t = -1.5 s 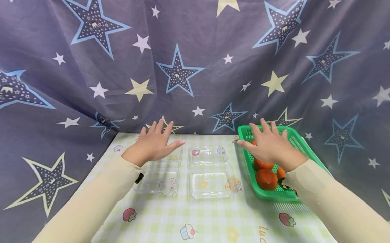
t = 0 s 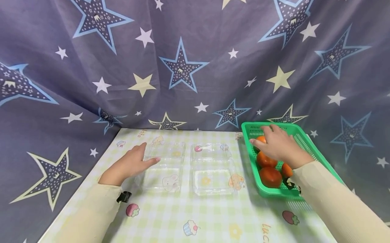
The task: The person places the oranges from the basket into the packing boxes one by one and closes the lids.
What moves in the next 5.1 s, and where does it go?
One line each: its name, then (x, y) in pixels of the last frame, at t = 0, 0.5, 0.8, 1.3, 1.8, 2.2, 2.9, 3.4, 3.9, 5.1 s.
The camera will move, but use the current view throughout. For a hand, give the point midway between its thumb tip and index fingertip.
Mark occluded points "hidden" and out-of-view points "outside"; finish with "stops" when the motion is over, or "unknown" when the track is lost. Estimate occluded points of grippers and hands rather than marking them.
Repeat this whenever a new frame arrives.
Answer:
left hand: (148, 150) (144, 158) (143, 158) (140, 162) (137, 166) stops
right hand: (250, 132) (252, 131) (254, 134) (255, 137) (255, 140) (257, 142) (258, 144) (253, 142) (254, 144) (255, 135)

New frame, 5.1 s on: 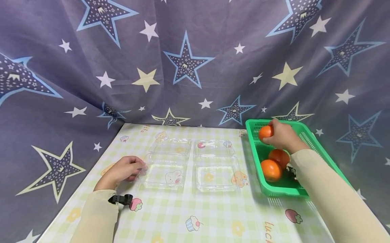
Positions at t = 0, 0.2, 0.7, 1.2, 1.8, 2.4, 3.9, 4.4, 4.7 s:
orange: (267, 134) (266, 132) (262, 128) (255, 127) (246, 125) (242, 124) (230, 124) (223, 126) (217, 126)
right hand: (259, 133) (258, 131) (254, 127) (247, 127) (239, 124) (235, 123) (218, 120) (211, 122) (205, 123)

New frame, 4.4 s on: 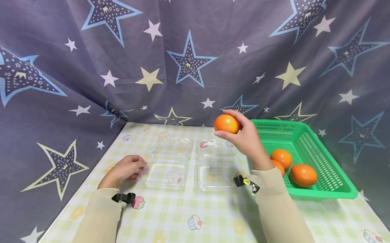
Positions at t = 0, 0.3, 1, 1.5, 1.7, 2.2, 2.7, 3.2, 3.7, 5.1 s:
orange: (226, 125) (220, 125) (203, 132) (194, 139) (191, 140) (179, 140) (171, 145) (166, 151) (164, 156) (159, 169)
right hand: (214, 121) (209, 122) (196, 128) (186, 136) (183, 137) (171, 138) (163, 143) (158, 149) (156, 154) (152, 169)

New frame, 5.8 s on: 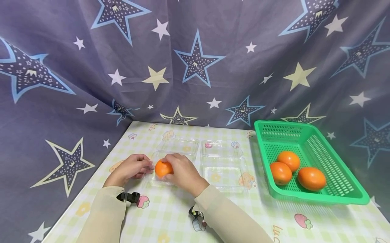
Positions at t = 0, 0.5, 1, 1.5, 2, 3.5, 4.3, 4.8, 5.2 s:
right hand: (158, 169) (157, 169) (156, 168) (157, 166) (159, 165) (171, 156) (187, 149) (200, 140) (209, 139)

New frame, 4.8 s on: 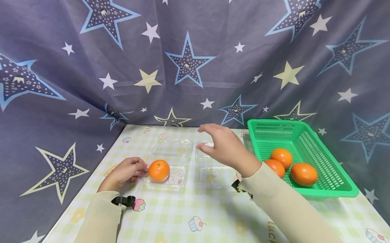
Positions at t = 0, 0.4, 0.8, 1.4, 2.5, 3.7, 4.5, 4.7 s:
orange: (282, 159) (282, 159) (282, 159) (282, 159) (282, 159) (283, 156) (282, 154) (281, 148)
right hand: (193, 139) (202, 138) (216, 132) (242, 125) (263, 135) (264, 152) (266, 149) (267, 146)

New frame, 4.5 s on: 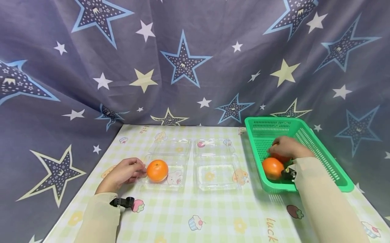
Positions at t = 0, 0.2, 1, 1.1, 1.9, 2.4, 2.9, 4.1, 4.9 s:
orange: (280, 154) (279, 149) (280, 140) (281, 139) (278, 133) (272, 128) (267, 124) (240, 125) (224, 130)
right hand: (263, 148) (264, 145) (268, 135) (269, 134) (267, 128) (262, 123) (256, 121) (229, 123) (214, 127)

